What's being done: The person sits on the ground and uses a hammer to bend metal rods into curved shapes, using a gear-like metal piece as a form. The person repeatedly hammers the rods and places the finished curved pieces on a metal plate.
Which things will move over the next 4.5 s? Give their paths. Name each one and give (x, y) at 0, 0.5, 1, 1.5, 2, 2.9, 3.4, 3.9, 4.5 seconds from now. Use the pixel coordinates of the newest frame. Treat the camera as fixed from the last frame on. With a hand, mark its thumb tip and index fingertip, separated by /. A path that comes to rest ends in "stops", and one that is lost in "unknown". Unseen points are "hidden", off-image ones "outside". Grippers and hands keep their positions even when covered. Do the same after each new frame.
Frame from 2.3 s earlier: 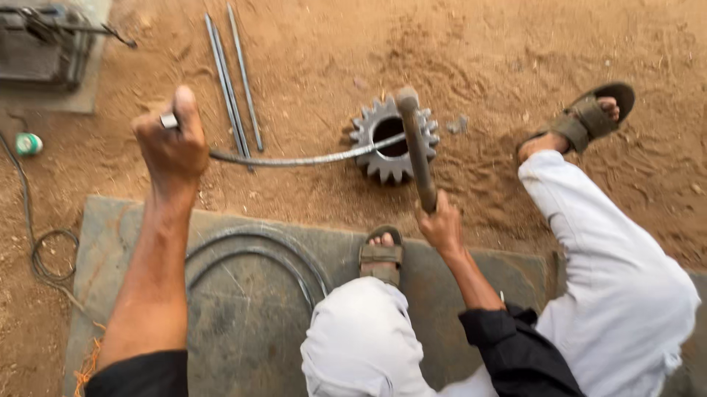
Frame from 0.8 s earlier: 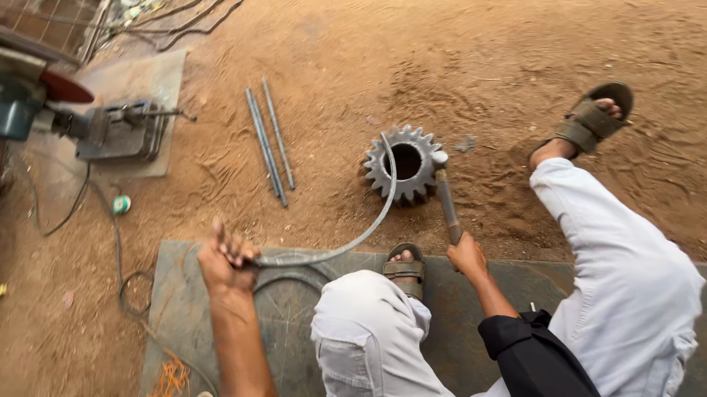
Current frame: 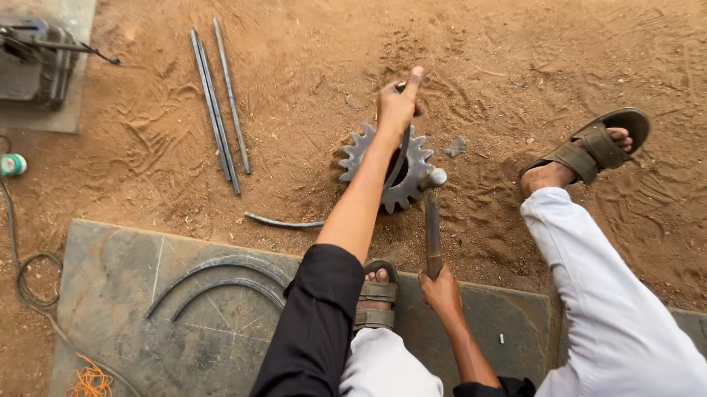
curved metal rod: (381, 196) (369, 199) (352, 195) (356, 192) (386, 178) (368, 167) (367, 165) (359, 177) (331, 193)
wooden-handled hammer: (433, 226) (433, 223) (433, 221) (432, 220) (429, 215) (413, 201) (414, 194) (491, 182) (488, 182)
left hand: (426, 65)/(423, 96) (286, 174)/(294, 191) (272, 189)/(269, 190) (203, 189)/(214, 211) (256, 207)/(270, 226) (259, 224)/(279, 239) (261, 230)/(280, 244) (244, 227)/(263, 244) (217, 219)/(237, 238)
right hand: (422, 272)/(432, 272) (416, 270)/(427, 271) (419, 265)/(430, 267) (423, 268)/(437, 267) (426, 261)/(443, 257) (402, 248)/(414, 252) (405, 219)/(415, 233) (429, 232)/(425, 218) (418, 232)/(414, 226)

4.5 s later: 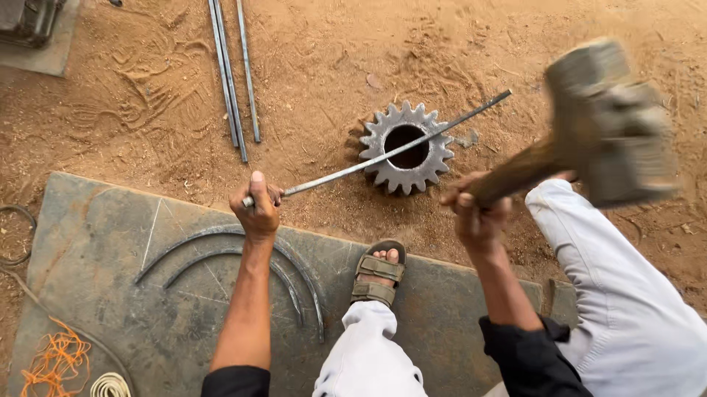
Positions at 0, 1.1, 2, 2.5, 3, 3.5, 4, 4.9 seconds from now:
curved metal rod: (370, 162) (321, 176) (288, 180) (282, 174) (336, 203) (384, 222) (404, 203) (383, 190)
wooden-handled hammer: (541, 160) (485, 135) (438, 159) (447, 145) (456, 212) hidden hidden (455, 225)
left hand: (255, 176)/(269, 199) (222, 138)/(234, 172) (208, 100)/(222, 138) (213, 71)/(217, 117) (242, 132)/(262, 157) (261, 186)/(275, 212) (237, 177)/(220, 142) (249, 163)/(263, 184)
right hand: (468, 202)/(457, 198) (458, 202)/(463, 200) (429, 209)/(440, 205) (439, 202)/(450, 201) (435, 239)/(442, 253) (407, 188)/(418, 176) (402, 123)/(400, 138) (503, 109)/(489, 108)

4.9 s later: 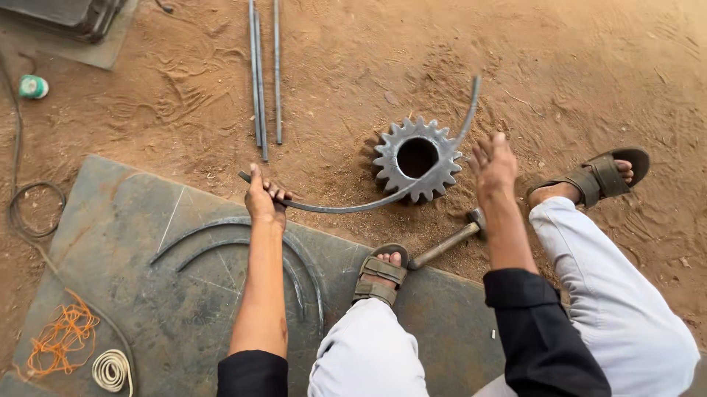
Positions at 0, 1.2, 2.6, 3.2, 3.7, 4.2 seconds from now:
curved metal rod: (381, 203) (395, 160) (364, 172) (335, 180) (323, 179) (311, 177)
wooden-handled hammer: (447, 243) (458, 232) (455, 178) (462, 185) (435, 190) (535, 172)
left hand: (257, 164)/(267, 186) (276, 169)/(293, 190) (269, 168)/(284, 189) (256, 143)/(269, 166) (253, 122)/(258, 156) (264, 103)/(262, 142)
right hand: (498, 136)/(486, 135) (450, 251)/(450, 263) (435, 213)/(447, 219) (444, 221)/(453, 224) (438, 222)/(450, 222) (472, 198)/(474, 201)

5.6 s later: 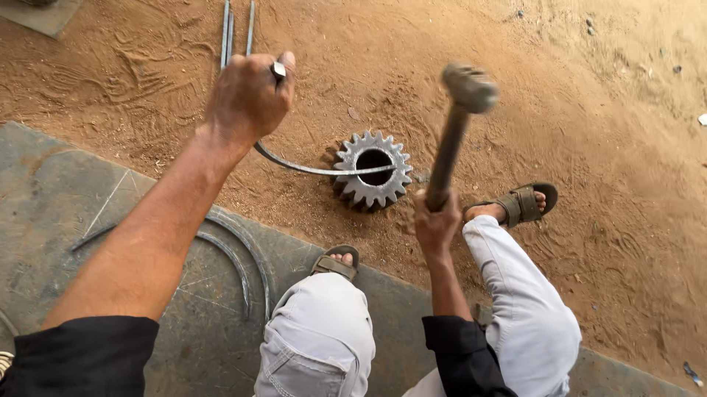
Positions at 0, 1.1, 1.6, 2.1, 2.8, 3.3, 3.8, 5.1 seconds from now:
curved metal rod: (274, 160) (307, 235) (247, 139) (204, 210) (231, 220) (224, 219) (214, 217) (226, 224)
wooden-handled hammer: (451, 143) (434, 226) stops
left hand: (288, 61)/(280, 91) (208, 121)/(205, 163) (287, 280)/(278, 273) (282, 298)/(276, 308) (285, 299)/(276, 301) (173, 228)/(168, 198) (167, 207)/(158, 196) (212, 223)/(213, 215)
right hand: (421, 198)/(431, 197) (346, 235)/(352, 197) (254, 169)/(250, 178) (228, 235)/(228, 221) (250, 242)/(246, 224) (272, 273)/(275, 261) (270, 264)/(272, 259) (266, 253)/(267, 250)

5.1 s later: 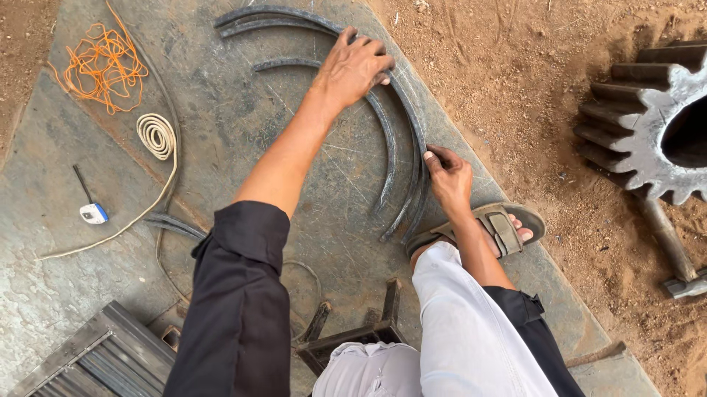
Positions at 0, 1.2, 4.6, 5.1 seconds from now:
curved metal rod: (400, 88) (405, 91) (417, 82) (415, 88)
left hand: (386, 79)/(391, 66) (397, 52)/(395, 55) unknown

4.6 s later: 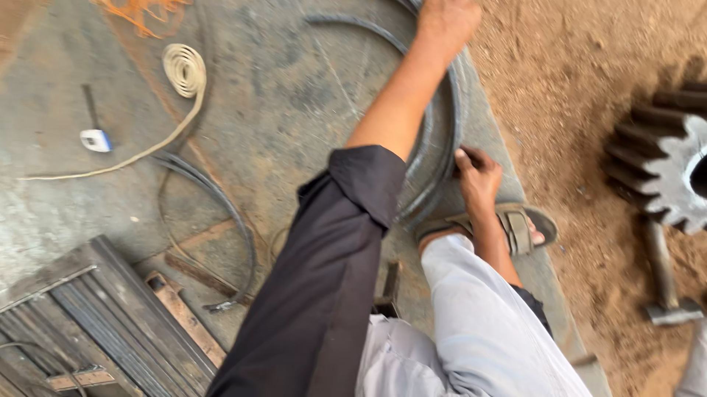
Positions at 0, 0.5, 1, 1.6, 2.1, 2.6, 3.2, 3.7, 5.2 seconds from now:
curved metal rod: (458, 72) (456, 77) (455, 65) (492, 45) outside outside outside outside outside
wooden-handled hammer: (661, 270) (661, 270) (661, 270) (661, 270) (661, 270) (661, 270) (621, 316) (650, 261) outside
right hand: (460, 153)/(460, 148) (459, 153)/(459, 148) (449, 153)/(458, 146) (544, 110)/(534, 88) outside (650, 258)/(614, 250) (598, 292)/(575, 288) (582, 247)/(570, 265) (695, 264)/(700, 267)

